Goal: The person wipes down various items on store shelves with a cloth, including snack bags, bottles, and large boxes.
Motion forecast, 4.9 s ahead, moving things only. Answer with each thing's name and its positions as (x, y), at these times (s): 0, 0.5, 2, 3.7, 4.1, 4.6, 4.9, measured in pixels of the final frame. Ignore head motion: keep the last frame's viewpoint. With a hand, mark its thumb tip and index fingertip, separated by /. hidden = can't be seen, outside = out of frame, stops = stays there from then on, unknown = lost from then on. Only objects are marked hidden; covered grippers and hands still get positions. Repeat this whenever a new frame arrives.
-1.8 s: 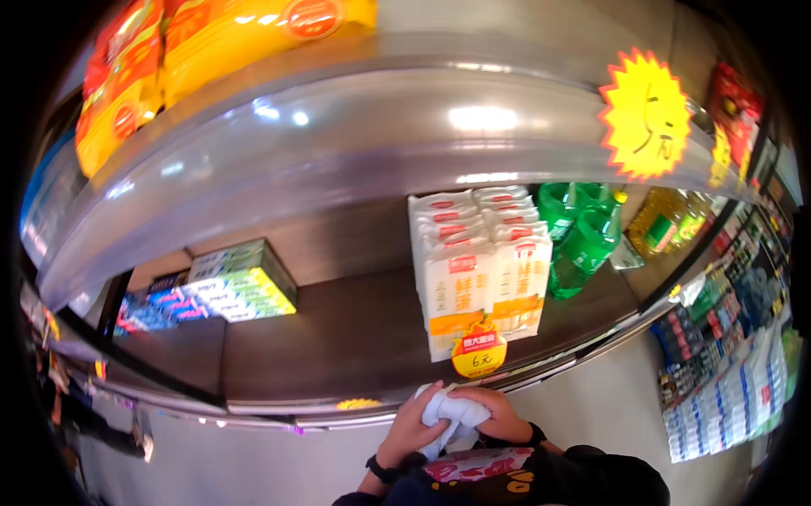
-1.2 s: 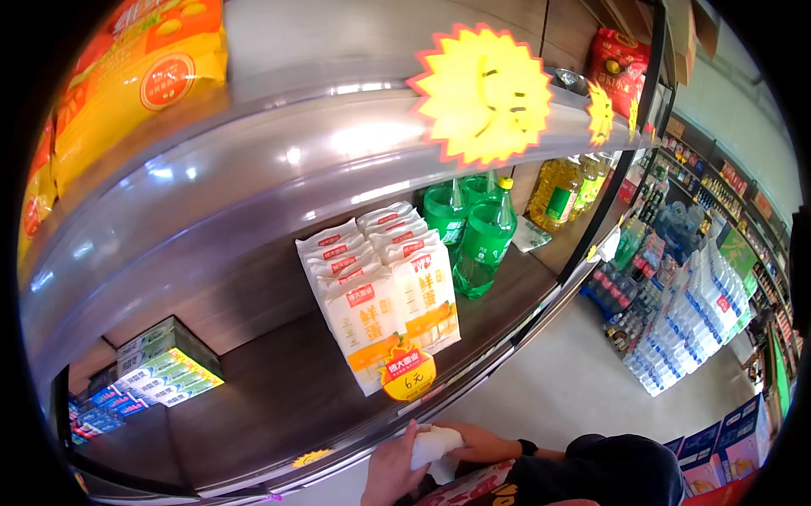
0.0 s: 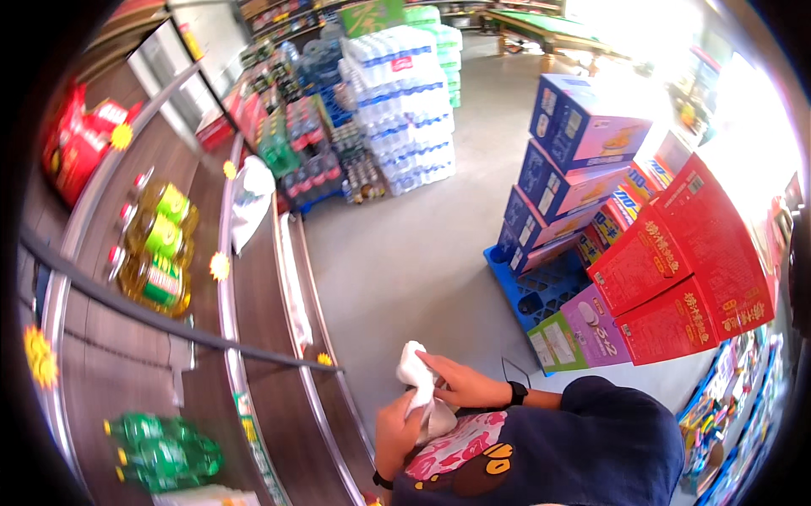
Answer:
white cloth with gray stripes: (417, 377) (451, 275) (653, 247) (627, 230) (643, 226) (616, 228) (620, 221)
left hand: (417, 403)/(414, 387) (425, 291)/(426, 278) (668, 203)/(673, 189) (632, 193)/(637, 184) (652, 191)/(659, 182) (632, 212)/(639, 211) (626, 222)/(640, 216)
right hand: (431, 385)/(416, 350) (474, 287)/(476, 270) (633, 255)/(646, 248) (629, 288)/(644, 282) (671, 305)/(682, 296) (601, 258)/(633, 260) (631, 245)/(642, 228)

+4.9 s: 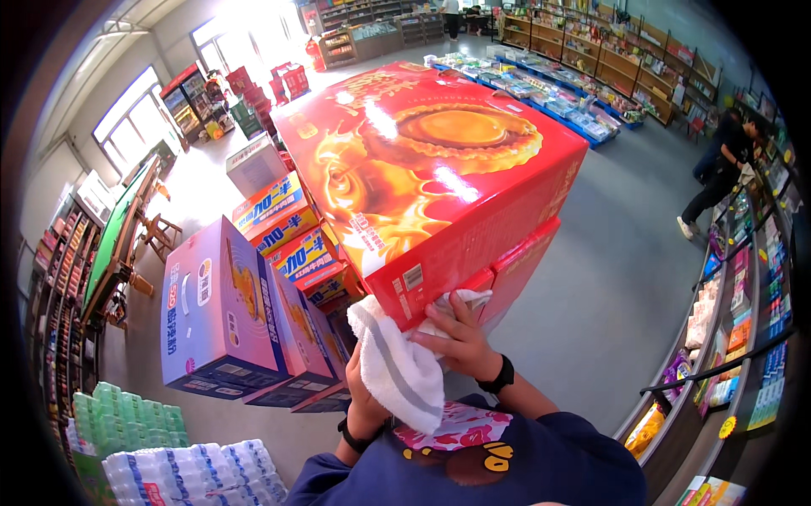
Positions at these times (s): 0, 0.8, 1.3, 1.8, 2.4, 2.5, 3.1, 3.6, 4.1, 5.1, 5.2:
white cloth with gray stripes: (400, 363) (415, 371) (427, 372) (429, 341) (433, 359) (422, 366) (473, 337) (401, 350) (440, 376) (419, 377) (417, 384)
left hand: (405, 358)/(392, 330) (411, 370)/(401, 345) (422, 378)/(411, 353) (417, 355)/(404, 318) (421, 349)/(422, 333) (411, 369)/(412, 356) (451, 383)/(468, 367) (415, 368)/(406, 349) (423, 388)/(421, 392) (404, 376)/(400, 359) (397, 374)/(392, 359)
right hand: (425, 341)/(411, 330) (426, 336)/(435, 314) (441, 329)/(437, 319) (465, 304)/(479, 286) (451, 351)/(450, 345) (455, 358)/(445, 355) (525, 291)/(525, 268) (420, 341)/(441, 326) (452, 362)/(448, 352) (421, 361)/(427, 349) (425, 364)/(431, 358)

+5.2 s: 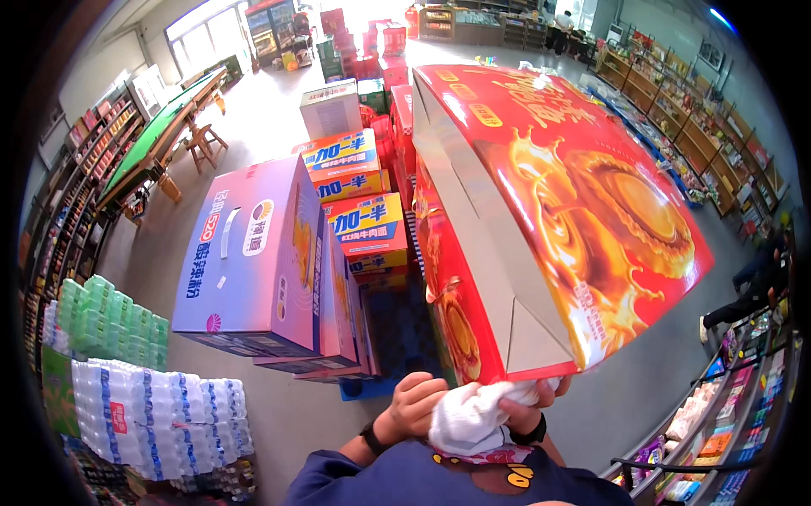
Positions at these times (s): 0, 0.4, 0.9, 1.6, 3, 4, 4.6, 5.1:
white cloth with gray stripes: (471, 417) (519, 399) (548, 388) (541, 385) (541, 369) (485, 407) (561, 362) (587, 315)
left hand: (455, 402)/(459, 388) (473, 423)/(475, 417) (540, 402)/(554, 402) (562, 400)/(565, 379) (507, 393)/(509, 382) (477, 410)/(483, 404) (539, 372)/(543, 364) (579, 325)/(579, 319)
right hand: (480, 396)/(495, 396) (551, 370)/(561, 377) (579, 373)/(582, 360) (608, 341)/(606, 330) (578, 343)/(582, 330) (505, 393)/(512, 382) (579, 375)/(586, 359) (658, 362)/(661, 346)

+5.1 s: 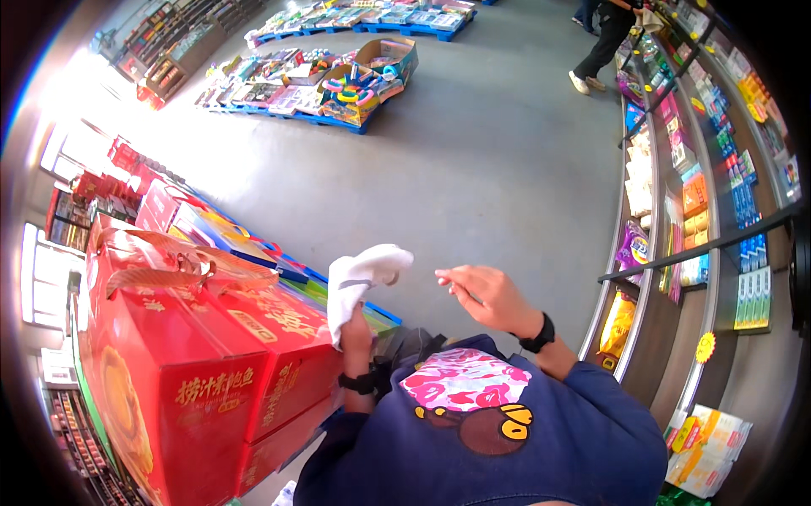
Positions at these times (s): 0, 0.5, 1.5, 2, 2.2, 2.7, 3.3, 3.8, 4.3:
white cloth with gray stripes: (361, 276) (369, 222) (361, 95) (310, 97) (322, 88) (332, 71) (340, 94) (344, 103) (339, 100)
left hand: (357, 299)/(357, 288) (369, 226)/(371, 219) (357, 111)/(359, 108) (322, 96)/(326, 94) (319, 83)/(325, 83) (325, 59)/(320, 69) (329, 98)/(334, 99) (319, 105)/(324, 107) (318, 106)/(326, 108)
right hand: (458, 289)/(440, 272) (372, 66)/(341, 67) (384, 93)/(376, 89) (325, 96)/(324, 97) (329, 104)/(327, 102) (338, 86)/(337, 91) (338, 91)/(338, 98) (331, 112)/(339, 115) (330, 104)/(331, 106)

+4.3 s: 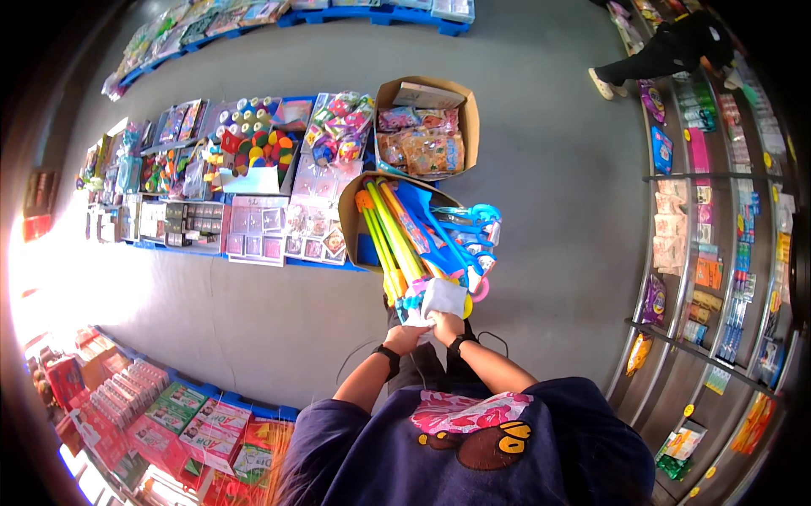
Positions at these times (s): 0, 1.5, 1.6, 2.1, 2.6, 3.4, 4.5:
white cloth with gray stripes: (437, 301) (663, 305) (670, 291) (681, 315) (697, 314) (726, 326) (723, 315)
left hand: (418, 334)/(429, 327) (662, 302)/(669, 300) (671, 285)/(676, 285) (697, 304)/(693, 302) (713, 296)/(710, 294) (731, 309)/(728, 308) (721, 305)/(722, 304)
right hand: (432, 319)/(430, 316) (664, 307)/(665, 296) (667, 301)/(672, 289) (668, 331)/(667, 328) (682, 339)/(683, 335) (711, 348)/(715, 345) (737, 340)/(740, 337)

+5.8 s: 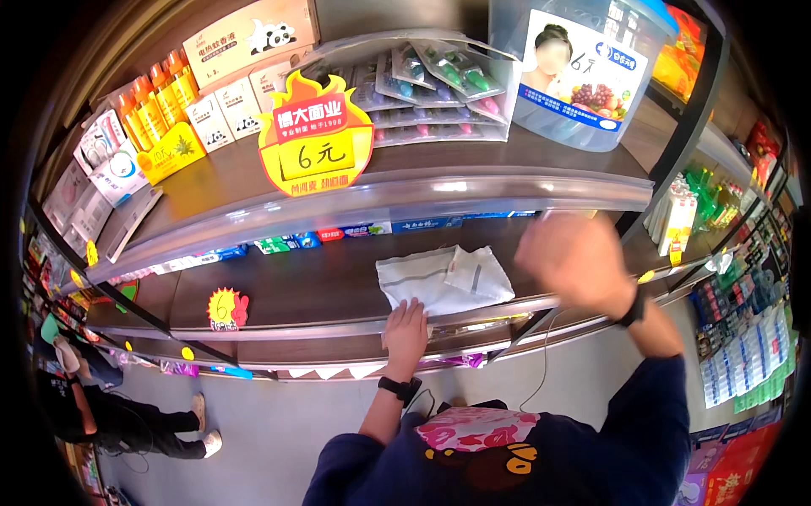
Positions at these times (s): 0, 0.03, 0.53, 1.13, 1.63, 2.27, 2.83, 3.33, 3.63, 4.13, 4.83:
white cloth with gray stripes: (445, 280) (449, 278) (450, 286) (468, 289) (423, 290) (455, 287) (465, 284) (466, 282) (458, 297) (454, 422) (549, 445)
left hand: (424, 311)/(420, 301) (426, 311)/(422, 300) (444, 329)/(442, 319) (463, 317)/(459, 307) (416, 321)/(411, 307) (443, 318)/(432, 306) (459, 306)/(450, 304) (460, 296)/(449, 302) (453, 308)/(443, 313) (444, 404)/(440, 412) (547, 454)/(542, 440)
right hand: (539, 252)/(529, 237) (522, 289)/(512, 278) (470, 311)/(464, 301) (492, 307)/(494, 301) (427, 315)/(432, 312) (465, 309)/(470, 306) (476, 297)/(482, 302) (477, 286)/(483, 293) (468, 306)/(475, 312) (461, 409)/(472, 407) (562, 442)/(557, 437)

